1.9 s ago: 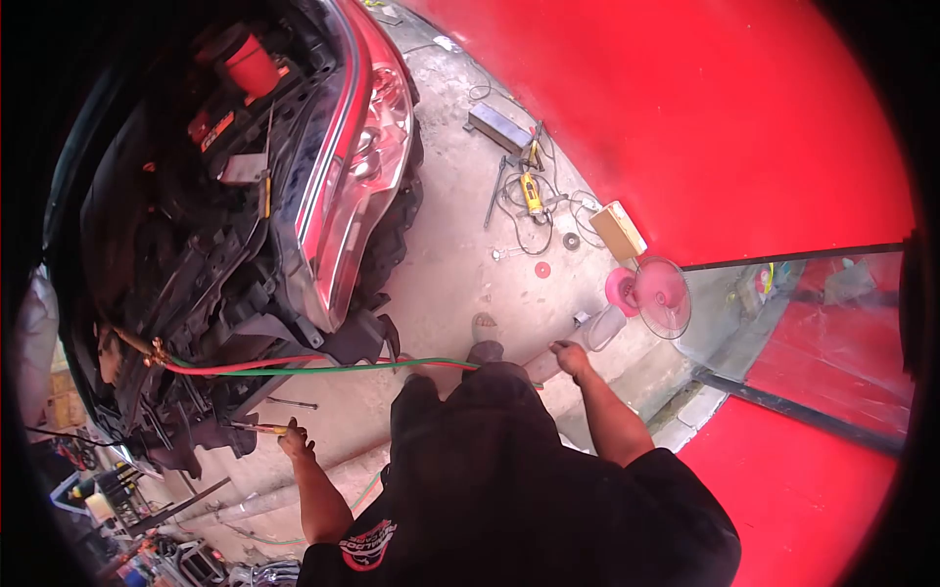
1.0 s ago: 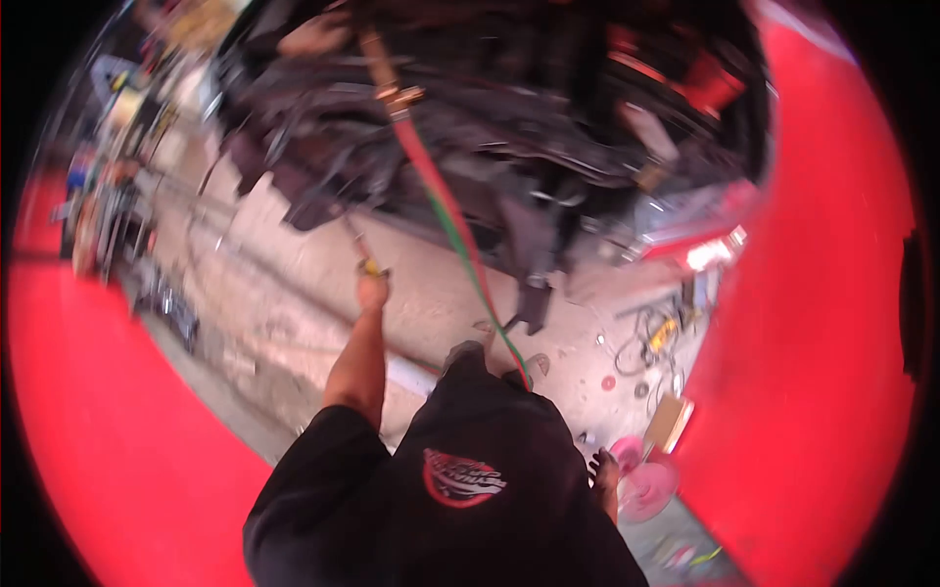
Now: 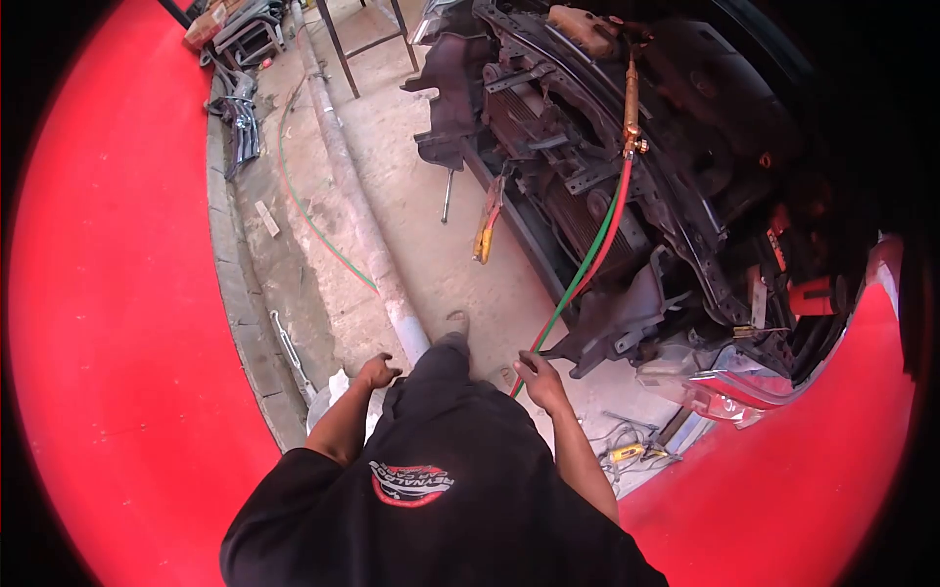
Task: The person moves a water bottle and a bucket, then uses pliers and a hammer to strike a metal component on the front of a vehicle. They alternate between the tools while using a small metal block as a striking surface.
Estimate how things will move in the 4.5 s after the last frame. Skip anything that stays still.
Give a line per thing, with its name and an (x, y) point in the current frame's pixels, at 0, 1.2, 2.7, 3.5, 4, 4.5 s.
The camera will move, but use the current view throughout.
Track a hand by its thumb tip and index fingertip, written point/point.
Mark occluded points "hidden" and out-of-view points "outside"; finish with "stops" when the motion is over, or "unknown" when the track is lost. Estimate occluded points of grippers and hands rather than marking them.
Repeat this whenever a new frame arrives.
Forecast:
left hand: (401, 370)/(388, 357) (316, 252)/(312, 258) (347, 42)/(344, 45) outside outside outside
right hand: (517, 364)/(525, 356) (424, 200)/(438, 199) outside outside outside outside

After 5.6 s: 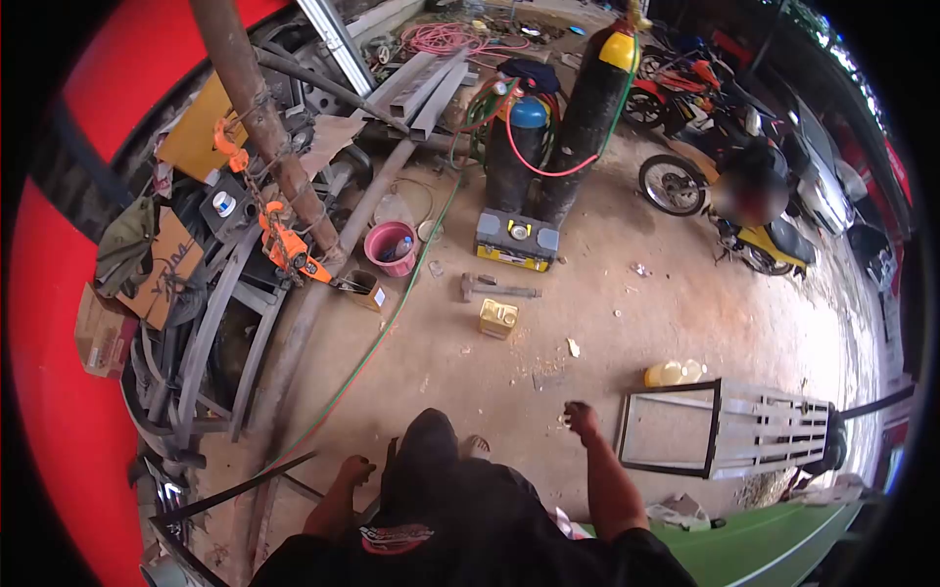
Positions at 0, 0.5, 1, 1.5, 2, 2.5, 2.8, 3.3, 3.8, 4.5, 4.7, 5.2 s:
small gray metal block: (486, 280) (486, 280) (484, 287) (492, 278) (475, 340) (440, 462) (407, 570) outside outside hidden hidden hidden
left hand: (375, 468)/(370, 471) (407, 364)/(403, 365) (436, 438)/(432, 447) (457, 436)/(459, 450) (517, 455)/(520, 465) (513, 520)/(523, 517) outside outside outside outside unknown
right hand: (567, 403)/(564, 408) (512, 278)/(519, 282) (490, 284)/(490, 273) (489, 278)/(493, 277) (483, 279)/(480, 287) (398, 431)/(406, 440) (378, 582)/(398, 583) outside outside unknown

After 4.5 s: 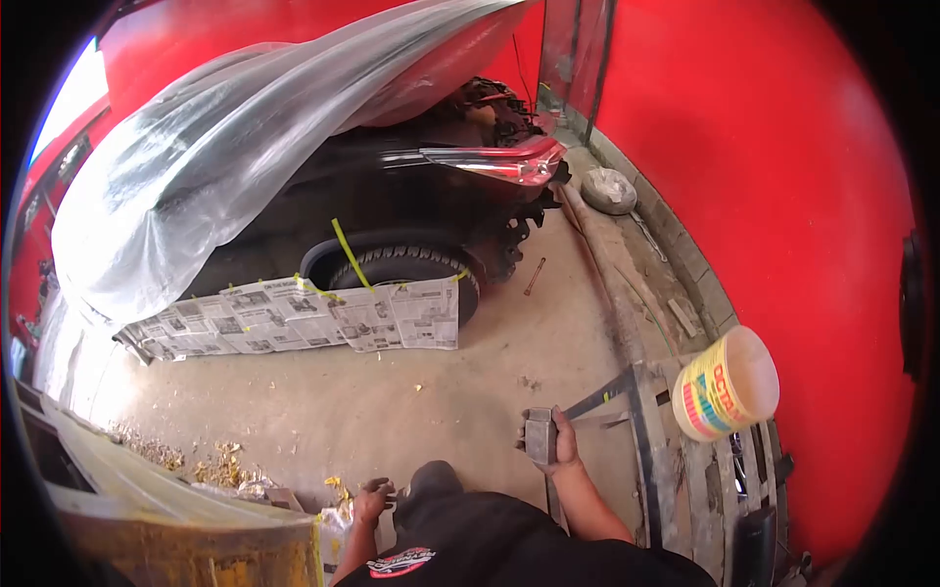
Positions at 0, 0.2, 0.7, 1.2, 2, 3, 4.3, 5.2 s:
small gray metal block: (539, 436) (544, 375) (598, 362) (647, 319) hidden (645, 197) (585, 123) (565, 116)
left hand: (391, 484)/(388, 481) (410, 327)/(415, 318) (469, 80)/(471, 93) (611, 77)/(607, 85) (623, 123)/(623, 128) (590, 107)/(588, 110) (555, 80)/(554, 84) (510, 75)/(509, 78)
right hand: (559, 407)/(528, 413) (564, 351)/(538, 351) (619, 343)/(604, 341) (661, 302)/(652, 302) (664, 272)/(662, 278) (641, 184)/(639, 188) (580, 115)/(579, 119) (558, 109)/(558, 112)

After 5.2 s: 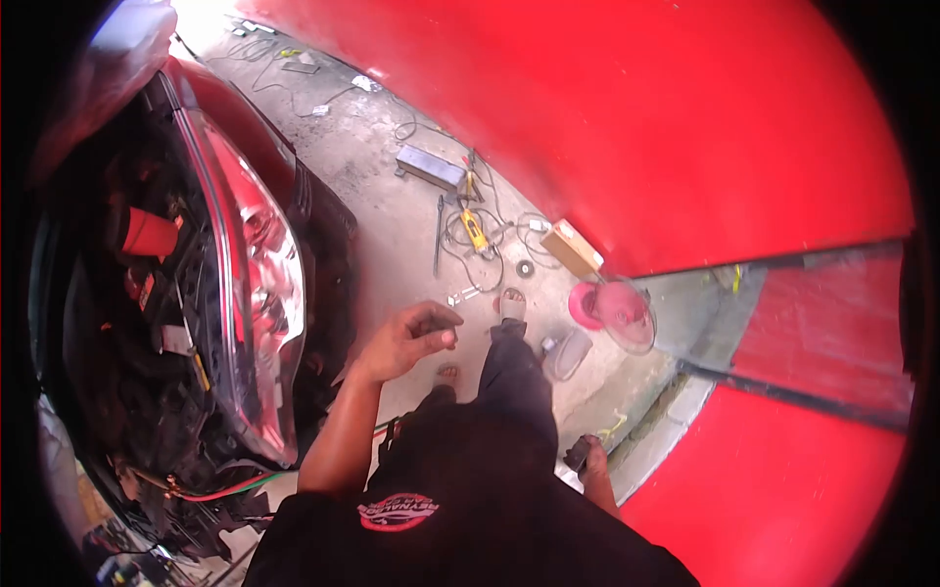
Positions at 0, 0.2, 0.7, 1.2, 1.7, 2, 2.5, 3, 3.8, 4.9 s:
ball-peen hammer with yellow handle: (470, 181) (470, 181) (470, 181) (475, 184) (448, 269) (423, 356) (375, 543) (381, 569) (303, 551) (264, 550)
small gray metal block: (577, 455) (585, 354) (506, 292) (502, 290) (515, 306) (491, 342) (422, 439) (367, 470) (271, 534) (249, 510)
left hand: (453, 338)/(458, 326) (496, 261)/(495, 262) (483, 211)/(477, 205) (480, 200)/(478, 193) (511, 238)/(510, 251) (460, 396)/(467, 398) (365, 522)/(372, 520) (378, 562)/(367, 557) (300, 551)/(300, 543) (268, 554)/(270, 547)
right hand: (587, 436)/(581, 438) (591, 331)/(585, 336) (507, 282)/(499, 286) (502, 282)/(496, 287) (514, 290)/(509, 296) (526, 304)/(523, 311) (399, 431)/(396, 431) (347, 470)/(351, 468) (256, 528)/(265, 525) (244, 514)/(246, 499)

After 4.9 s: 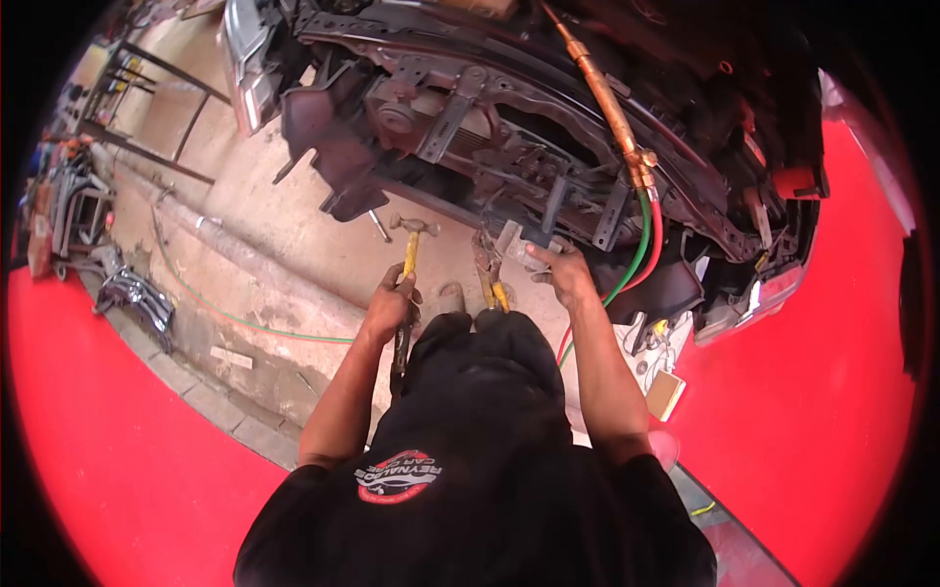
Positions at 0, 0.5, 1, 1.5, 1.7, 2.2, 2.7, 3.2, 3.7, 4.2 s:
ball-peen hammer with yellow handle: (408, 267) (399, 286) (460, 242) (463, 251) (364, 238) (367, 233) (386, 230) (415, 243) (382, 280) (420, 282)
small gray metal block: (524, 248) (508, 225) (512, 227) (510, 219) (511, 219) (511, 217) (509, 219) (512, 222) (527, 278) (504, 346)
left hand: (416, 279)/(414, 273) (408, 297)/(402, 286) (439, 249)/(440, 240) (437, 254)/(437, 248) (365, 238)/(368, 236) (386, 235)/(384, 235) (389, 233)/(383, 223) (414, 246)/(422, 249) (405, 292)/(400, 290) (424, 298)/(418, 289)
right hand: (530, 247)/(536, 239) (523, 215)/(513, 216) (517, 208)/(515, 214) (514, 201)/(507, 209) (516, 204)/(509, 211) (516, 202)/(508, 208) (514, 200)/(506, 208) (517, 202)/(508, 211) (543, 252)/(534, 260) (505, 307)/(502, 300)

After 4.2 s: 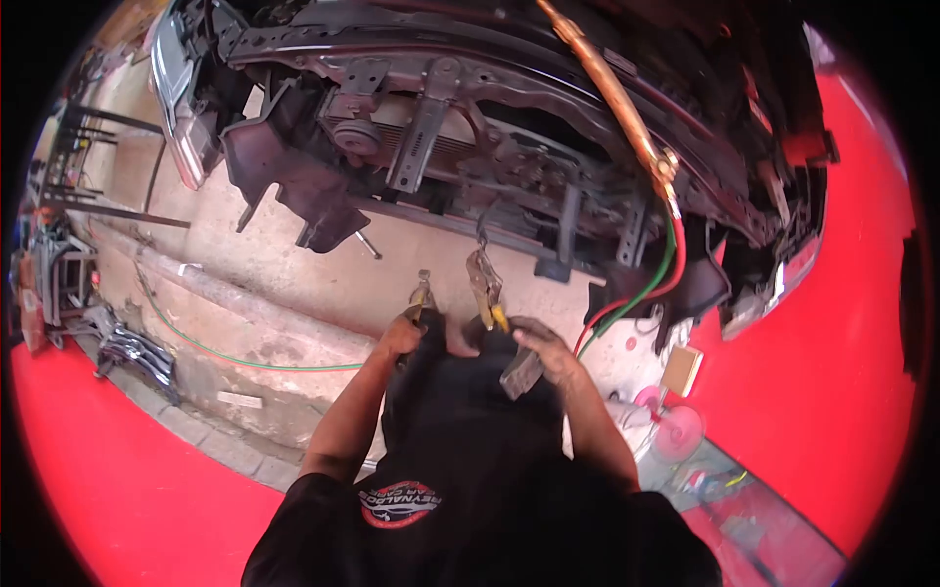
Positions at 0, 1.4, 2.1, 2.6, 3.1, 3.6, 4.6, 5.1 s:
locking pliers with yellow handles: (486, 292) (476, 260) (477, 268) (423, 240) (412, 241) stops
ball-peen hammer with yellow handle: (419, 305) (452, 282) (452, 282) (452, 282) (452, 282) (452, 282) (459, 294) (525, 301)
small gray metal block: (521, 373) (491, 327) (494, 327) (493, 326) (470, 303) (417, 289) (435, 266) (418, 268)
left hand: (426, 327)/(418, 316) (489, 324)/(498, 308) (476, 321)/(473, 318) (439, 264)/(427, 262) (474, 312)/(473, 300) (411, 285)/(427, 284) (422, 256)/(438, 252) (398, 269)/(412, 243)
right hand: (518, 332)/(512, 321) (500, 306)/(491, 303) (504, 311)/(499, 304) (503, 317)/(501, 312) (484, 294)/(478, 291) (454, 297)/(464, 297) (454, 301)/(461, 304) (520, 321)/(514, 314)

